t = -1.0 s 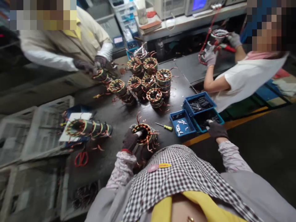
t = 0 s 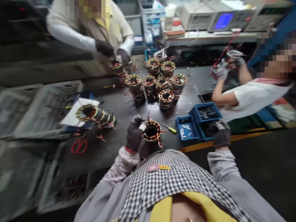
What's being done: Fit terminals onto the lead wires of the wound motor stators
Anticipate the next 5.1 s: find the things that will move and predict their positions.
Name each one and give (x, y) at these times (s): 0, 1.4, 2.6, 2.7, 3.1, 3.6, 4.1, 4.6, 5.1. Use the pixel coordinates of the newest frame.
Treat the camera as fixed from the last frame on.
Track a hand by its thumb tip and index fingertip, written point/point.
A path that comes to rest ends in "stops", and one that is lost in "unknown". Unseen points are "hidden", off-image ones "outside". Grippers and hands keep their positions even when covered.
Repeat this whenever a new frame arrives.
left hand: (147, 122)/(144, 118) (157, 128)/(154, 125) (154, 128)/(150, 126) (153, 128)/(150, 126) (159, 130)/(156, 127) (160, 129)/(158, 126) (162, 131)/(159, 127) (162, 131)/(160, 127) (168, 133)/(163, 123)
right hand: (213, 116)/(211, 118) (160, 126)/(161, 123) (166, 135)/(165, 134) (163, 133)/(161, 133) (164, 135)/(163, 129) (169, 134)/(167, 134) (164, 135)/(160, 133) (171, 132)/(171, 131) (170, 132)/(169, 131)

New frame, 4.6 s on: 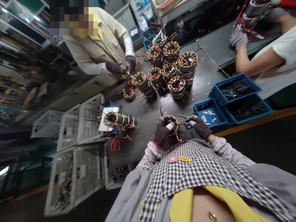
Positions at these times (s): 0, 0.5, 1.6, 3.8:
left hand: (176, 123)/(173, 120) (183, 124)/(176, 115) (172, 119)/(166, 117) unknown
right hand: (187, 121)/(188, 120) (185, 123)/(183, 121) (184, 125)/(182, 125) (182, 125)/(179, 124)

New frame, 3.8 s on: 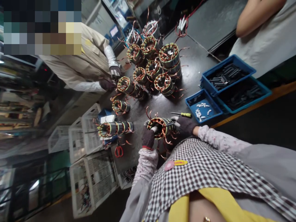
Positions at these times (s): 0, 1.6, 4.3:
wound motor stator with lead wires: (158, 128) (156, 130) (139, 137)
wound motor stator with lead wires: (166, 128) (166, 128) (163, 123)

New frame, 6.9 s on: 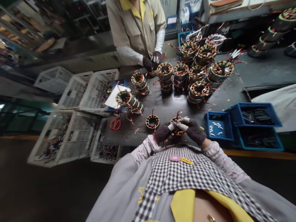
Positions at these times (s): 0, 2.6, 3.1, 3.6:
wound motor stator with lead wires: (178, 125) (151, 120) stops
left hand: (178, 121)/(179, 129) (180, 135)/(180, 132) (181, 135)/(182, 133) (174, 130)/(173, 133)
right hand: (178, 125)/(177, 124) (183, 126)/(185, 128) (188, 124)/(188, 126) (182, 128)/(180, 126)

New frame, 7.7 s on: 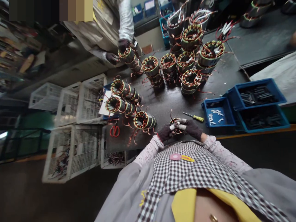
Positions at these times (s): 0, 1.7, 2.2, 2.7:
wound motor stator with lead wires: (177, 126) (154, 118) (136, 124) (113, 123)
left hand: (180, 125)/(180, 128) (163, 130)/(157, 126) (141, 129)/(139, 124) (117, 126)/(116, 120)
right hand: (177, 127)/(176, 125) (182, 122)/(182, 119) (146, 131)/(147, 130) (154, 116)/(154, 117)

